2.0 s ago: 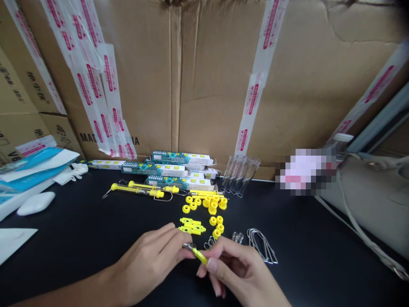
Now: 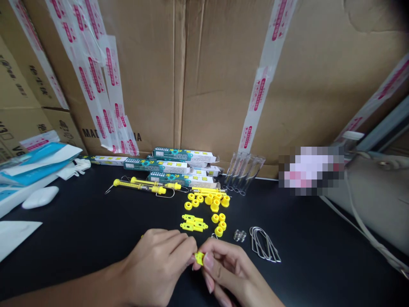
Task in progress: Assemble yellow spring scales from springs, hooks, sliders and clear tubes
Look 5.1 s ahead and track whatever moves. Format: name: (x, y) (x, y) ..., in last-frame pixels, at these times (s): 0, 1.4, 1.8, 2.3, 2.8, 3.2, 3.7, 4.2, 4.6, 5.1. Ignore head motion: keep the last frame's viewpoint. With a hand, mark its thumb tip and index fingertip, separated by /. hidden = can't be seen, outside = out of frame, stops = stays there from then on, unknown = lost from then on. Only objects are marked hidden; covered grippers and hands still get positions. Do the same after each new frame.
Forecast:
flat yellow slider: (199, 258) (204, 240) (205, 231) (199, 244) (195, 236) (196, 234) (195, 237) stops
yellow rod with spring: hidden (162, 219) (161, 219) (162, 221) (161, 221) (161, 221) (163, 221) (185, 225) (197, 208) (210, 192)
left hand: (185, 256)/(190, 271) (173, 221)/(190, 211) (174, 221)/(190, 211) (182, 233)/(190, 216) (188, 243)/(188, 217) (183, 237)/(188, 219) (177, 227)/(190, 213) (186, 234)/(196, 222) (173, 210)/(183, 208) (177, 208)/(183, 194)
right hand: (198, 256)/(193, 274) (212, 244)/(199, 241) (212, 254)/(187, 242) (209, 248)/(198, 249) (204, 243)/(195, 218) (205, 237)/(193, 220) (201, 245)/(193, 220) (211, 238)/(199, 229) (226, 208)/(220, 206) (232, 196)/(228, 191)

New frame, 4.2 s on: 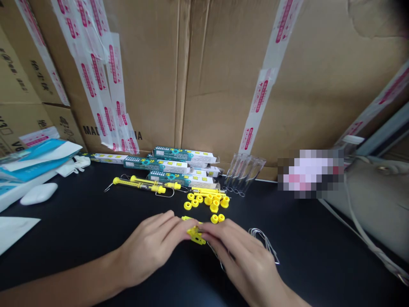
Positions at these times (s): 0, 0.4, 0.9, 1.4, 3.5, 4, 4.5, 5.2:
yellow rod with spring: (185, 225) (197, 208) (211, 193) stops
yellow spring scale with clear tube: (139, 186) (139, 186) (139, 186) (137, 185) (169, 259) (172, 284) (171, 285) (169, 263)
round yellow screw cap: (163, 190) (163, 190) hidden hidden (221, 268) hidden hidden hidden
left hand: (186, 234)/(196, 222) (173, 209)/(183, 208) (176, 208)/(183, 194) (144, 195)/(162, 185) (186, 261)/(191, 242) (200, 288)/(193, 277) (206, 296)/(194, 282) (202, 264)/(191, 255)
right hand: (211, 238)/(199, 230) (226, 209)/(220, 207) (233, 197)/(228, 192) (230, 190)/(223, 184) (206, 271)/(208, 260) unknown

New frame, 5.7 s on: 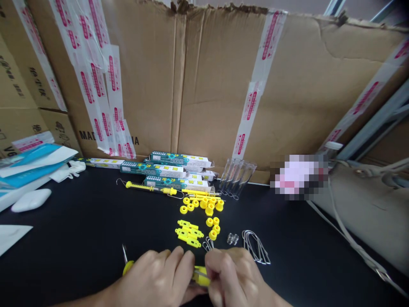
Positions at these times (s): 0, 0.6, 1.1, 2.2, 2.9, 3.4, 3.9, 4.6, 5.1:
yellow spring scale with clear tube: (167, 273) (167, 256) (165, 255) (164, 253) (164, 261) (163, 249) stops
left hand: (200, 278)/(188, 276) (194, 258)/(179, 259) (189, 262)/(177, 260) (185, 258)/(177, 254) (186, 265)/(177, 259) (184, 253)/(175, 250) (184, 255)/(175, 253) (185, 248)/(176, 248) (185, 249)/(177, 248)
right hand: (219, 263)/(206, 283) (212, 252)/(203, 251) (214, 255)/(209, 272) (203, 265)/(210, 257) unknown

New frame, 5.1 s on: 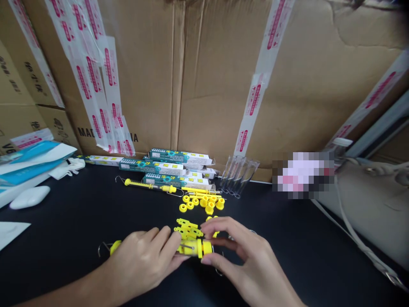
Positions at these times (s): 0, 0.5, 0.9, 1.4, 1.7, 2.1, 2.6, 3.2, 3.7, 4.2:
round yellow screw cap: (208, 247) (207, 248) (207, 250) (208, 263) (207, 252) (205, 248) (211, 245) (226, 219) (222, 224) (220, 222)
left hand: (183, 249)/(175, 248) (183, 248)/(174, 251) (182, 248)/(174, 251) (182, 260)/(177, 255) (181, 253)/(174, 255) (181, 251)/(174, 252) (181, 251)/(173, 251) stops
right hand: (204, 252)/(204, 238) (205, 251)/(207, 246) (198, 265)/(204, 252) (199, 273)/(199, 256) (206, 256)/(204, 258) (203, 252)/(201, 239) (207, 245)/(203, 244) (227, 221)/(219, 214) (225, 224)/(220, 220) (223, 224)/(218, 219)

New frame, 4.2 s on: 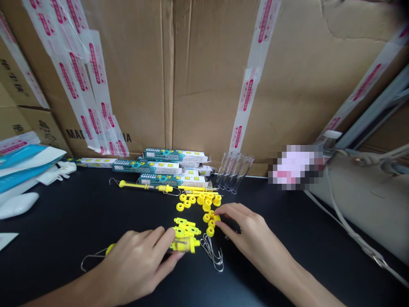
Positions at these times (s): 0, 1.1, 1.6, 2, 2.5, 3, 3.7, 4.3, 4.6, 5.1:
right hand: (219, 221)/(215, 216) (215, 235)/(215, 217) (213, 225)/(211, 216) (211, 224)/(218, 224) (208, 223)/(217, 224) (216, 217)/(217, 221) (215, 222)/(214, 218) (209, 238)/(197, 224) (232, 221)/(215, 203) (224, 220)/(212, 208)

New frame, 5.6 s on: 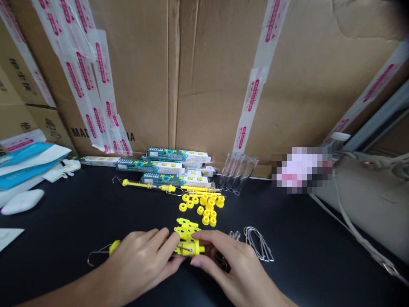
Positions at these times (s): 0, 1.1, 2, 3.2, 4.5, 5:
yellow spring scale with clear tube: (158, 248) (164, 253) (164, 242) (158, 235) (153, 243) (157, 250)
left hand: (178, 248)/(173, 251) (184, 254)/(185, 236) (181, 244)/(181, 233) (174, 235)/(184, 222) (174, 262)/(183, 259) (175, 257)/(191, 241)
right hand: (193, 257)/(190, 242) (192, 250)/(190, 243) (203, 243)/(205, 249) (196, 249)/(201, 250) (194, 255)/(209, 270) (203, 253)/(210, 277)

